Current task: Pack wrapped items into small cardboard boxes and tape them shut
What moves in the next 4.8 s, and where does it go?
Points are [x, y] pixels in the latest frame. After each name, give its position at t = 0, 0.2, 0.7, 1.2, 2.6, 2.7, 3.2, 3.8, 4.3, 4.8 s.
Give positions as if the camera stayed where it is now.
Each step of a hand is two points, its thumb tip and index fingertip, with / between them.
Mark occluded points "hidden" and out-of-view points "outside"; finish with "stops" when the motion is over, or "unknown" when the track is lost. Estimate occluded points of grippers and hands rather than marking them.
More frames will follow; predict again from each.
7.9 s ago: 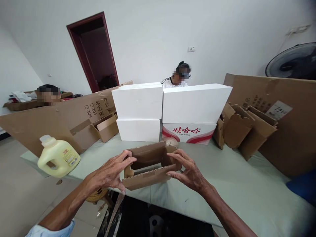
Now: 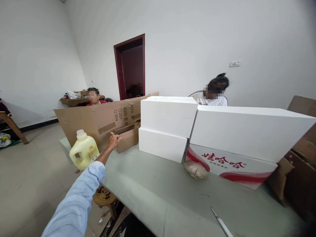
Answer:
small brown cardboard box: [127, 138] [119, 148] [145, 179] [150, 186] [162, 201] [162, 201] [165, 201] [169, 227] outside [161, 203]
white utility knife: [222, 224] [222, 224] [222, 224] outside outside stops
left hand: [121, 138]/[119, 137] [111, 148]/[107, 152] [124, 182]/[121, 188] [127, 185]/[123, 190] [134, 202]/[135, 208] [133, 201]/[138, 199] [131, 201]/[136, 180] [132, 214]/[143, 200] [134, 232]/[150, 209] [135, 218]/[136, 172]

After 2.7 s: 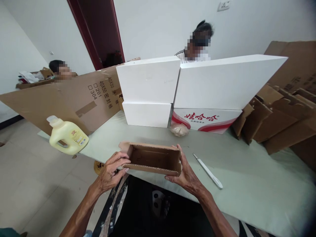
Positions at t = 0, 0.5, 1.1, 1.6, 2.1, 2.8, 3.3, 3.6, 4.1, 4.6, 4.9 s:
small brown cardboard box: [152, 159] [155, 158] [160, 174] [164, 185] [152, 161] [146, 158] [145, 158] [146, 158] [149, 160] [150, 160] [152, 166]
strip of clear tape: hidden hidden hidden hidden [144, 162] [144, 162] [143, 159] [143, 157] [147, 157] [151, 156] [181, 134]
left hand: [127, 166]/[131, 163] [125, 166]/[125, 149] [129, 174]/[135, 162] [131, 185]/[140, 167] [132, 176]/[126, 143] [135, 173]/[131, 143] [135, 173]/[134, 146] [135, 171]/[134, 146] [135, 174]/[139, 148] [133, 173]/[140, 151] [130, 176]/[138, 156]
right hand: [165, 175]/[176, 145] [171, 166]/[181, 143] [179, 156]/[172, 161] [178, 157]/[168, 163] [180, 158]/[180, 145] [151, 161]/[148, 156] [151, 156]/[146, 159] [149, 155]/[146, 159] [150, 154]/[149, 159] [156, 156]/[154, 160] [186, 127]/[185, 132]

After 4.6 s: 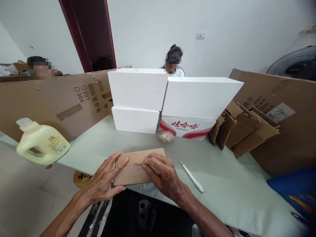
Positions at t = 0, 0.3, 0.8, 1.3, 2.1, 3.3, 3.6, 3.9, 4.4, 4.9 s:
small brown cardboard box: [138, 167] [140, 173] [139, 176] [139, 177] [141, 179] [142, 178] [143, 176] [143, 174] [143, 170] [142, 173]
strip of clear tape: [140, 164] [168, 141] [168, 134] [166, 134] hidden hidden hidden hidden hidden hidden
left hand: [120, 182]/[128, 158] [116, 186]/[126, 163] [114, 185]/[124, 165] [114, 185]/[125, 165] [115, 185]/[127, 167] [116, 184]/[128, 166] [119, 185]/[129, 165] [120, 185]/[129, 161] [123, 185]/[126, 163] [122, 190]/[126, 169]
right hand: [145, 163]/[143, 168] [173, 135]/[172, 138] [170, 133]/[172, 136] [169, 133]/[170, 135] [168, 132]/[165, 133] [164, 139]/[165, 132] [162, 141]/[165, 132] [162, 139]/[167, 131] [166, 181]/[167, 170] [164, 184]/[162, 182]

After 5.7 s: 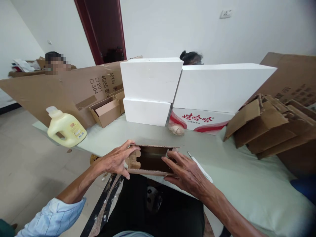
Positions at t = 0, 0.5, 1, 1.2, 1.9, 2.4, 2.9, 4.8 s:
small brown cardboard box: [151, 160] [156, 159] [157, 153] [158, 148] [161, 153] [312, 156] [271, 132] hidden
left hand: [129, 178]/[141, 151] [132, 174]/[132, 148] [139, 151]/[122, 133] [139, 142]/[122, 127] [138, 136]/[133, 133] [143, 148]/[140, 148] [145, 163]/[143, 161] [105, 117]/[99, 108]
right hand: [167, 174]/[162, 159] [175, 173]/[179, 158] [178, 160]/[185, 148] [175, 159]/[175, 157] [183, 169]/[183, 176] [261, 190]/[264, 212] [255, 151]/[254, 158] unknown

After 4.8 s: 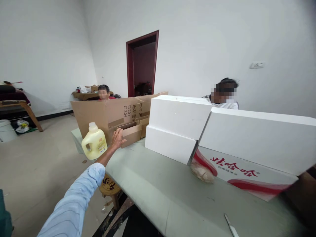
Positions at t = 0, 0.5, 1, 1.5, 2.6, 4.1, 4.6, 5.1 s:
small brown cardboard box: [130, 134] [131, 136] [136, 164] [170, 208] [184, 226] [175, 193] [171, 194] [170, 194]
white utility knife: [232, 228] [232, 228] [232, 228] [232, 228] [232, 228] [216, 211] [180, 197] [171, 191]
left hand: [126, 139]/[123, 129] [125, 137]/[123, 135] [119, 164]/[116, 167] [139, 195]/[134, 200] [144, 225]/[151, 190] [150, 203]/[155, 177] [148, 209]/[156, 179] [152, 210]/[157, 184]

